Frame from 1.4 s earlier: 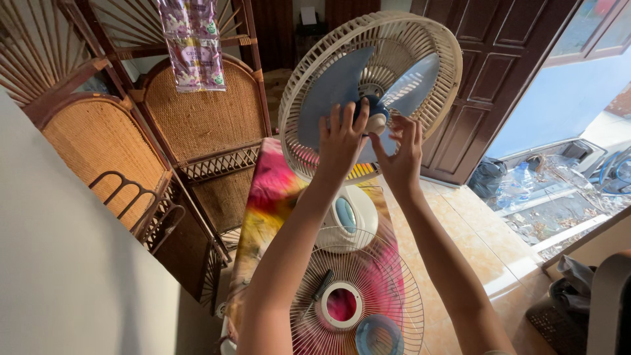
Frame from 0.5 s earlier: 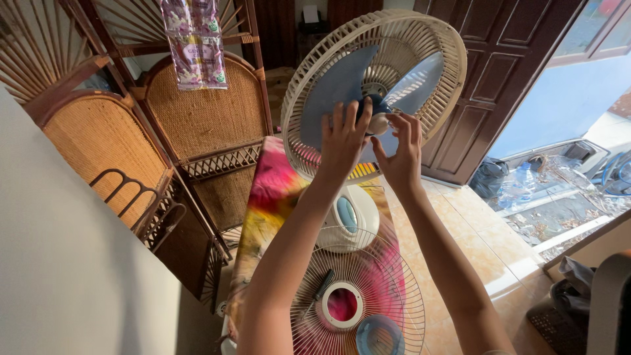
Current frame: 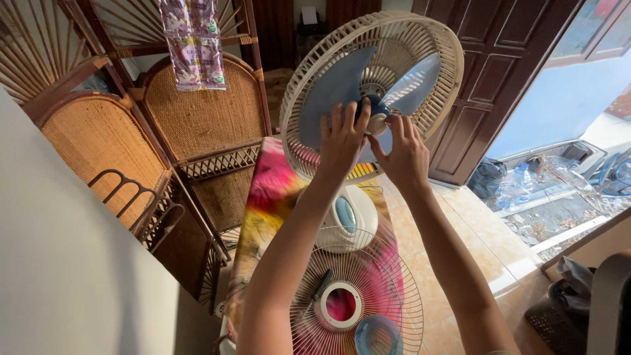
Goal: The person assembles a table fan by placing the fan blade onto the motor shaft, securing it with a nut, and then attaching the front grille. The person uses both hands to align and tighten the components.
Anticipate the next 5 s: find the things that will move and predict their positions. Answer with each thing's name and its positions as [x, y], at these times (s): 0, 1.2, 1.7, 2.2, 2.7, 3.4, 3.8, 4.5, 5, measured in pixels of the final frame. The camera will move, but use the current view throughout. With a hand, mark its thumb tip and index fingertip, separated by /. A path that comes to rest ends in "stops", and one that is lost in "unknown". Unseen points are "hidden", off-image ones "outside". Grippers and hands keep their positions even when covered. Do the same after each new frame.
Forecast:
left hand: [364, 133]/[366, 100] [368, 137]/[366, 101] [366, 136]/[365, 100] [366, 136]/[364, 101] [377, 141]/[361, 109] [380, 135]/[353, 126] [384, 134]/[378, 126] [399, 126]/[370, 127] [385, 131]/[379, 122]
right hand: [372, 137]/[391, 126] [377, 129]/[388, 143] [373, 136]/[392, 137] [374, 133]/[390, 132] [449, 77]/[487, 41] [428, 134]/[417, 122] [407, 142]/[410, 132] [405, 147]/[409, 135] [404, 148]/[404, 138]

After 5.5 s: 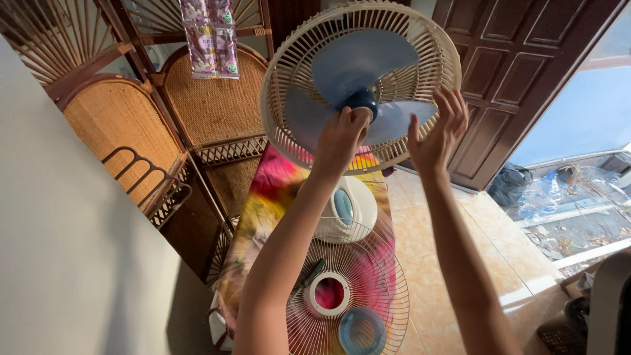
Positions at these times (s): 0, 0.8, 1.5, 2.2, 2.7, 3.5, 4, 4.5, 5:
left hand: [366, 126]/[362, 118] [375, 115]/[351, 124] [366, 123]/[349, 118] [372, 127]/[351, 115] [366, 121]/[349, 118] [373, 117]/[343, 126] [378, 122]/[348, 120] [372, 120]/[353, 117] [376, 115]/[351, 121]
right hand: [415, 113]/[437, 95] [416, 117]/[422, 117] [412, 118]/[422, 116] [406, 123]/[415, 111] [408, 122]/[422, 107] [410, 124]/[424, 108] [411, 124]/[422, 114] stops

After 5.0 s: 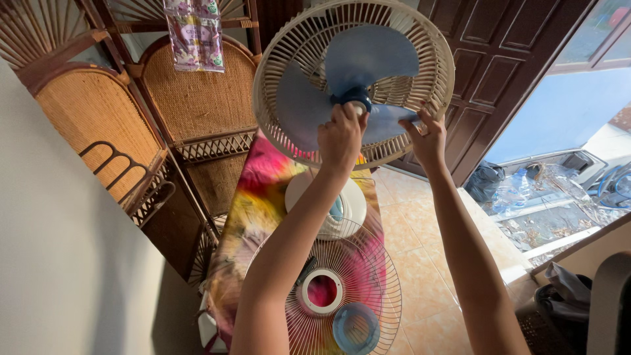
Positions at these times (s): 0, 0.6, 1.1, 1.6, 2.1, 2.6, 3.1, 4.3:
left hand: [369, 112]/[345, 117] [364, 114]/[345, 117] [369, 110]/[345, 120] [367, 110]/[344, 118] [367, 111]/[343, 111] [363, 120]/[341, 118] [369, 109]/[345, 113] [355, 123]/[362, 112]

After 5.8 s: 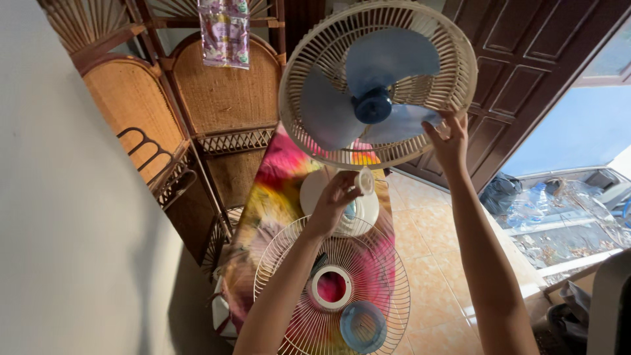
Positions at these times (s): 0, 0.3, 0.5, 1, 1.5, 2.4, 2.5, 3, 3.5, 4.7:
white plastic blade nut: [365, 181] [328, 213] [310, 228] [302, 252] [312, 263] [312, 256] [315, 257] [334, 264] [343, 224] [342, 205]
black-handled screwdriver: [319, 263] [319, 263] [319, 263] [335, 257] [347, 268] [370, 261] [351, 275] [367, 272] [371, 218] [361, 217]
left hand: [361, 191]/[362, 175] [318, 219]/[327, 211] [299, 231]/[311, 225] [298, 261]/[302, 247] [308, 273]/[311, 255] [317, 267]/[308, 250] [318, 268]/[310, 251] [338, 274]/[332, 258] [332, 224]/[336, 223] [333, 212]/[336, 207]
right hand: [424, 124]/[436, 111] [404, 186]/[409, 178] [337, 253]/[330, 248] [342, 262]/[334, 252] [364, 273]/[361, 262] [369, 273]/[370, 259] [353, 282]/[353, 267] [355, 275]/[355, 265] [371, 224]/[367, 225] [357, 218]/[361, 211]

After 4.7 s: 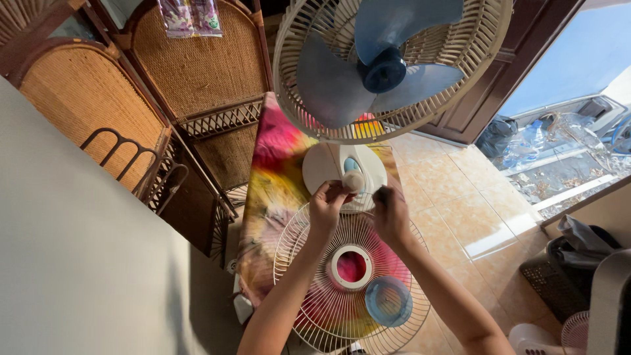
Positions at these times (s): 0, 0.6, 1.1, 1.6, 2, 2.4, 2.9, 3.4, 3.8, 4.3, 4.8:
white plastic blade nut: [353, 181] [351, 173] [352, 178] [351, 184] [340, 185] [351, 203] [385, 120] [383, 84] [384, 89] [389, 87] [390, 83]
black-handled screwdriver: [379, 195] [361, 178] [361, 178] [362, 185] [357, 233] [355, 243] stops
left hand: [345, 191]/[347, 185] [345, 181]/[345, 176] [347, 185]/[348, 178] [348, 189]/[349, 184] [334, 193]/[334, 191] [341, 204]/[339, 202] [344, 139]/[319, 114] [297, 51]/[291, 14] [289, 64]/[292, 27] [297, 69]/[272, 50] [381, 106]/[369, 58]
right hand: [374, 196]/[377, 188] [363, 191]/[368, 183] [365, 188]/[371, 182] [366, 198]/[372, 189] [355, 236]/[360, 221] [358, 221]/[362, 200] [385, 132]/[395, 116] [383, 96]/[386, 79] [387, 83]/[400, 98] [376, 95]/[399, 95] [385, 96]/[402, 78]

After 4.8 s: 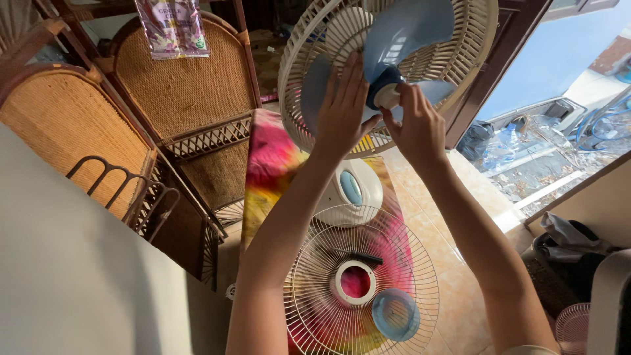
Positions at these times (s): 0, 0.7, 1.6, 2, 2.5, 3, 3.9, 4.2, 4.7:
right hand: [383, 109]/[399, 92] [385, 111]/[397, 97] [383, 113]/[399, 100] [389, 103]/[399, 124] [380, 114]/[395, 94] [390, 96]/[397, 128] [384, 108]/[394, 125] [377, 104]/[398, 102] [379, 109]/[400, 104]

